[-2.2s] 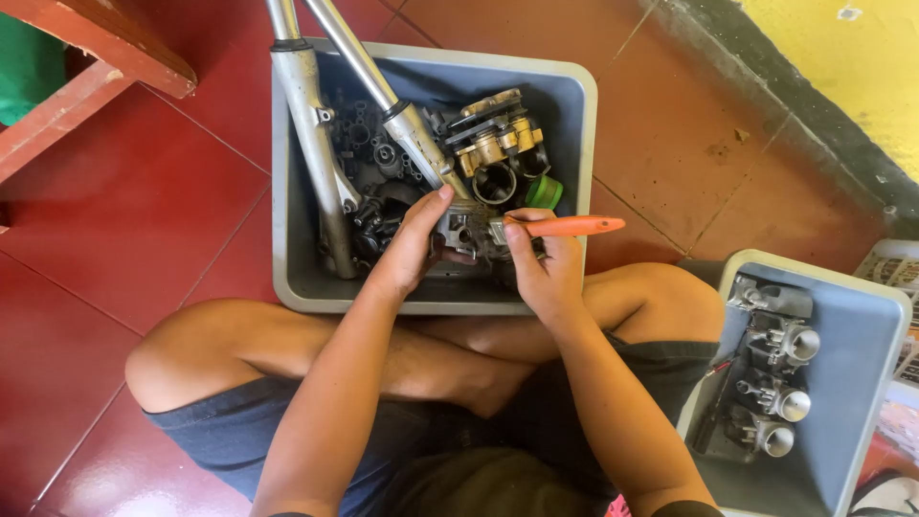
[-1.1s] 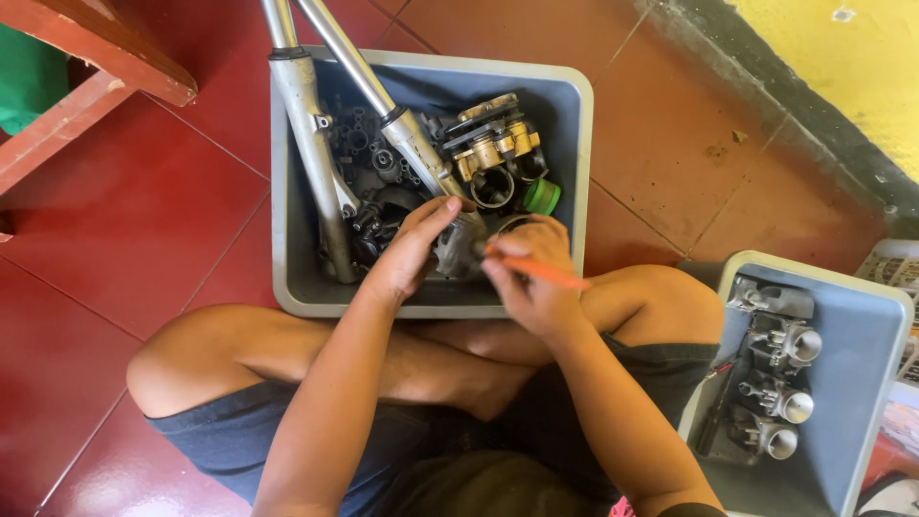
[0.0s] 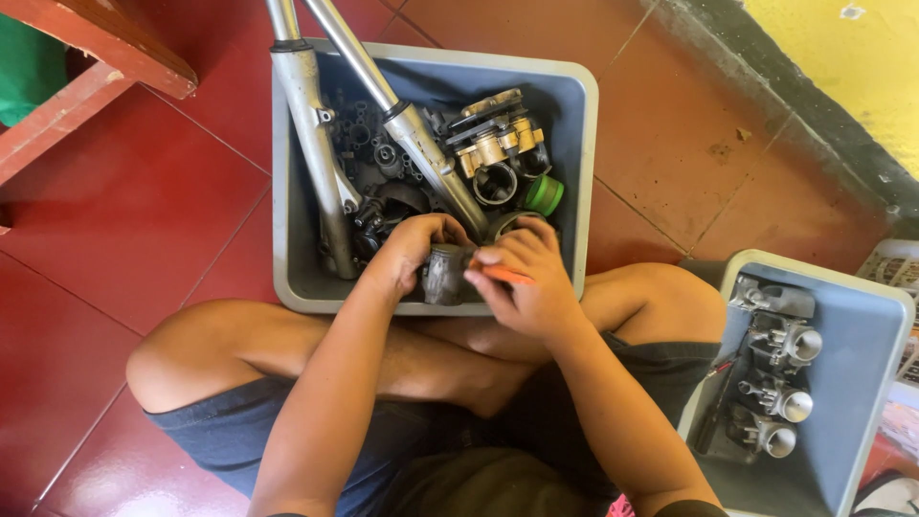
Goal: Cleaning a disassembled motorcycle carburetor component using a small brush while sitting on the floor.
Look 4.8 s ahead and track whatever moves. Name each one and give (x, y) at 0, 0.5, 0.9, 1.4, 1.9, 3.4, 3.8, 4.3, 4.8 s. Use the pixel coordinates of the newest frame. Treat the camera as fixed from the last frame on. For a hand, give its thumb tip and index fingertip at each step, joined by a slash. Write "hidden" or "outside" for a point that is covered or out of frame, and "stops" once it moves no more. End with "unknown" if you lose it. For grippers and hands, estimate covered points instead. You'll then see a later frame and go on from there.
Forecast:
small orange-handled brush: (495, 271) (485, 278) (486, 267) (470, 298) (444, 335) (449, 310) (430, 330) stops
right hand: (467, 275)/(477, 262) (459, 280)/(471, 262) (463, 268)/(473, 249) (444, 295)/(453, 284) (431, 323)/(439, 312) (428, 312)/(439, 300) (419, 320)/(427, 312) stops

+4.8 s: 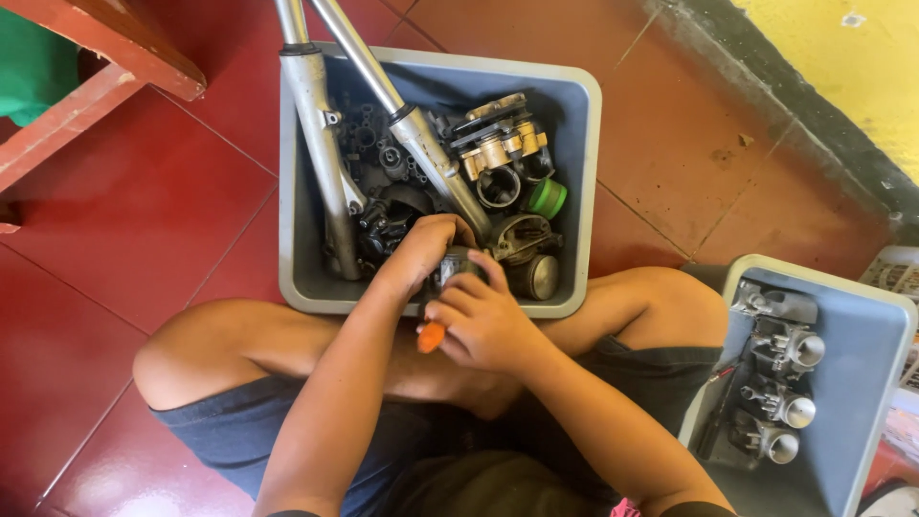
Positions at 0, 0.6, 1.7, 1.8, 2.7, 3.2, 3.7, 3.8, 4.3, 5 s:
gray metal piston: (452, 269) (454, 269) (448, 272) (457, 273) (450, 273) (453, 270) (454, 268) (452, 276) (456, 267) (451, 246)
small orange-handled brush: (432, 332) (435, 315) (465, 295) (497, 255) (468, 288) (461, 293) (445, 315) (476, 273) (495, 257) (539, 250)
left hand: (447, 246)/(480, 244) (445, 244)/(477, 243) (446, 246)/(476, 243) (440, 238)/(476, 238) (446, 245)/(475, 242) (447, 246)/(477, 244) (446, 247)/(478, 245) (448, 244)/(478, 243) (454, 238)/(475, 228) (432, 198)/(466, 197)
right hand: (422, 326)/(430, 312) (421, 315)/(431, 302) (439, 296)/(449, 286) (471, 255)/(483, 253) (448, 289)/(460, 284) (434, 311)/(447, 295) (431, 315)/(439, 306) (454, 274)/(467, 276) (464, 268)/(473, 262) (500, 250)/(506, 238)

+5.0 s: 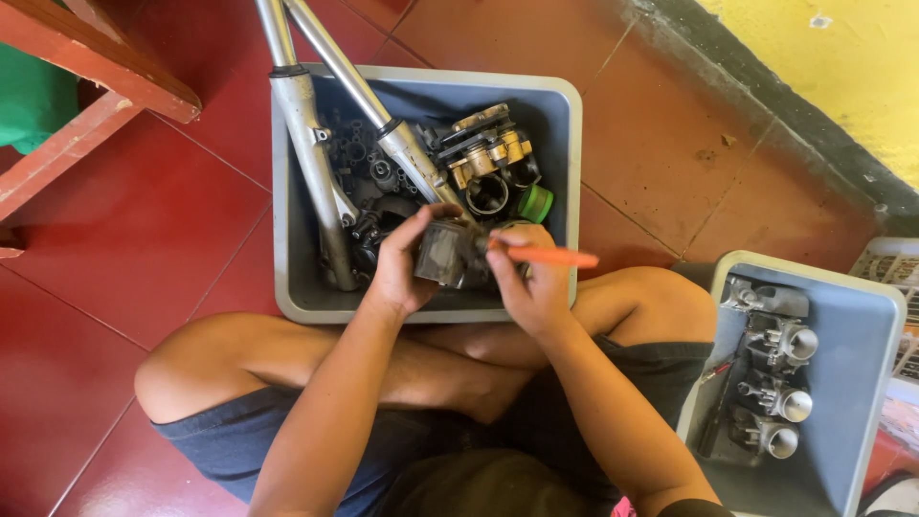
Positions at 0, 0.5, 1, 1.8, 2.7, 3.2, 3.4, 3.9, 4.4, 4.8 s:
gray metal piston: (444, 253) (451, 252) (455, 254) (448, 247) (452, 251) (454, 282) (453, 289) stops
small orange-handled brush: (528, 253) (513, 296) (494, 295) (543, 253) (533, 269) (497, 284) (496, 275) (505, 272) (490, 292) (478, 287)
left hand: (424, 206)/(457, 205) (457, 223)/(470, 207) (453, 209)/(472, 206) (430, 208)/(458, 196) (440, 210)/(466, 202) (468, 223)/(482, 257) (473, 228)/(472, 266) (475, 248)/(458, 277) (475, 244)/(461, 274) (484, 237)/(473, 280)
right hand: (491, 255)/(496, 243) (470, 295)/(473, 282) (458, 297)/(465, 279) (499, 252)/(502, 239) (495, 262)/(504, 246) (460, 300)/(465, 295) (463, 282)/(477, 274) (473, 275)/(487, 263) (460, 286)/(473, 271) (451, 289)/(464, 275)

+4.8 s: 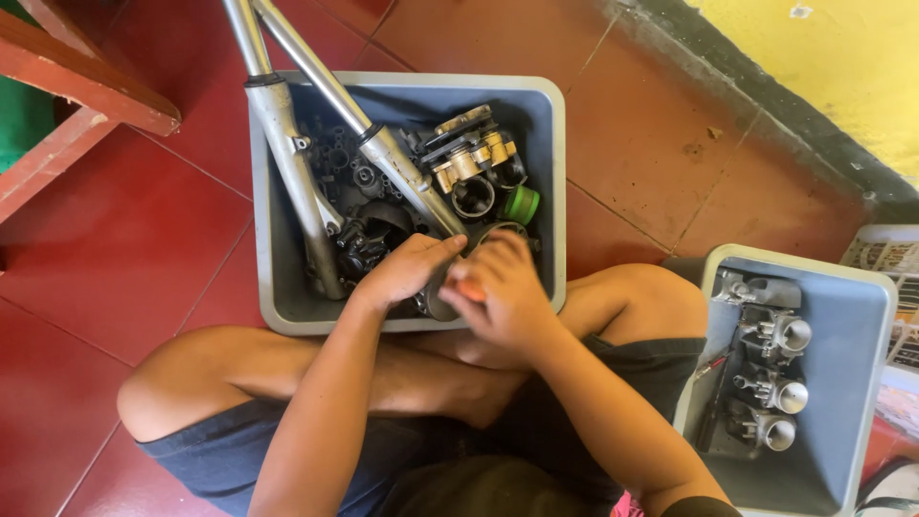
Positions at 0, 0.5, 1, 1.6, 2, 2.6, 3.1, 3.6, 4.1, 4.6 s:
gray metal piston: (439, 293) (440, 292) (438, 295) (441, 296) (441, 297) (442, 299) (439, 294) (425, 271) (434, 257) (435, 276)
small orange-handled brush: (465, 289) (447, 334) (474, 313) (489, 306) (486, 319) (497, 300) (516, 297) (524, 305) (480, 317) (470, 294)
left hand: (472, 237)/(462, 281) (462, 233)/(461, 276) (461, 233)/(468, 270) (461, 228)/(472, 268) (462, 229)/(474, 267) (463, 228)/(472, 266) (453, 217)/(470, 258) (406, 201)/(445, 235) (413, 210)/(443, 220) (425, 220)/(452, 239)
right hand: (439, 291)/(451, 277) (424, 336)/(429, 317) (443, 314)/(452, 298) (451, 305)/(464, 299) (453, 314)/(460, 301) (468, 298)/(474, 296) (478, 289)/(481, 288) (478, 301)/(477, 283) (447, 317)/(450, 295) (438, 308)/(454, 295)

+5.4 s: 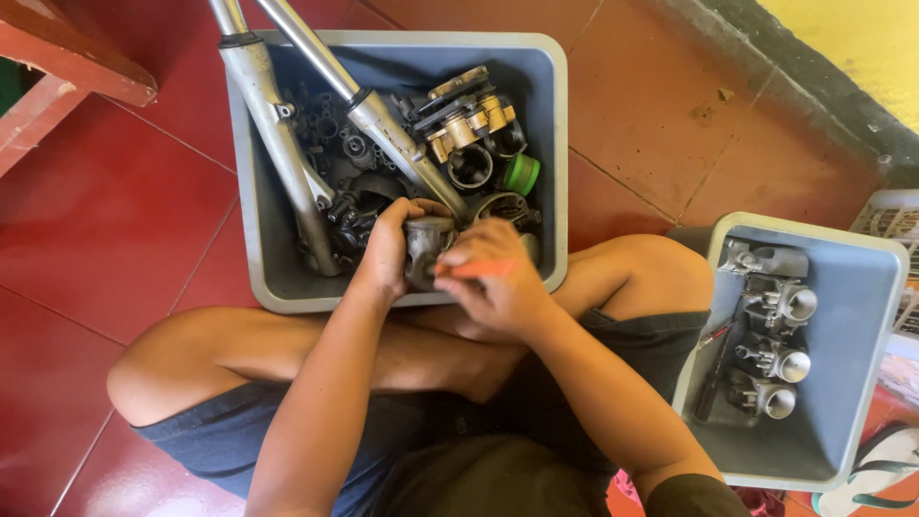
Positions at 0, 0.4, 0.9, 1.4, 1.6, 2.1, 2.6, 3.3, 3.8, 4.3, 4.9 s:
small orange-handled brush: (471, 269) (528, 201) (513, 216) (497, 256) (475, 254) (483, 236) (493, 224) (512, 217) (492, 222) (501, 225) (499, 223)
left hand: (420, 207)/(444, 203) (414, 199)/(437, 193) (419, 195)/(452, 200) (415, 185)/(455, 206) (418, 188)/(451, 205) (413, 183)/(445, 203) (410, 180)/(444, 202) (387, 169)/(446, 201) (398, 176)/(440, 197) stops
right hand: (433, 280)/(446, 274) (497, 219)/(487, 218) (480, 222)/(488, 215) (462, 253)/(468, 253) (441, 261)/(461, 266) (455, 237)/(473, 238) (465, 237)/(468, 236) (478, 231)/(474, 223) (462, 240)/(464, 238) (469, 231)/(472, 235) (464, 236)/(473, 240)

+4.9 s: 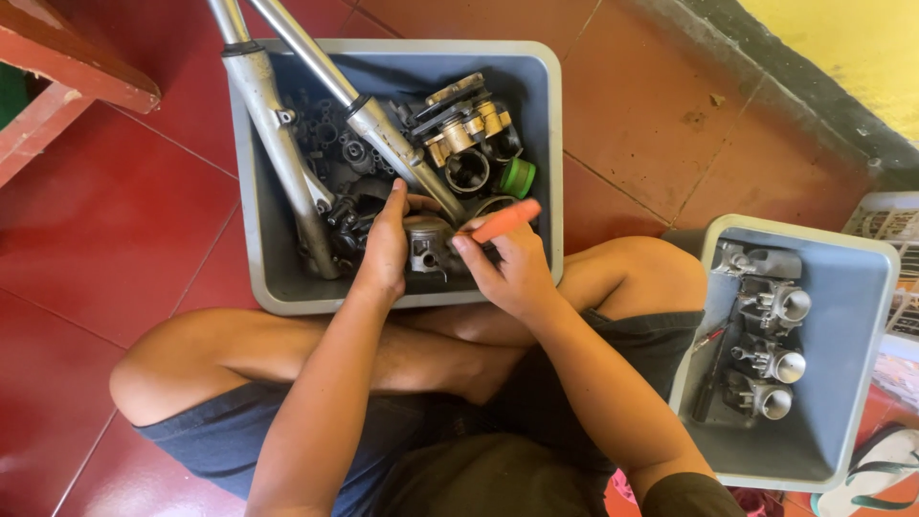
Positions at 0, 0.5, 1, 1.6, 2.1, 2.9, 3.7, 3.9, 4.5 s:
gray metal piston: (428, 246) (422, 249) (420, 252) (416, 258) (414, 244) (424, 264) stops
small orange-handled brush: (494, 227) (489, 239) (499, 234) (473, 287) (491, 244) (445, 303) (459, 296) (474, 274) (495, 259)
left hand: (398, 183)/(437, 206) (389, 178)/(436, 203) (393, 181)/(437, 207) (367, 177)/(437, 207) (356, 176)/(426, 201) (413, 187)/(441, 218) stops
right hand: (460, 240)/(468, 243) (457, 257)/(460, 256) (462, 242)/(471, 239) (438, 290)/(444, 285) (449, 255)/(456, 247) (422, 304)/(432, 290) (430, 303)/(440, 293) (441, 274)/(454, 268) (451, 258)/(463, 267)

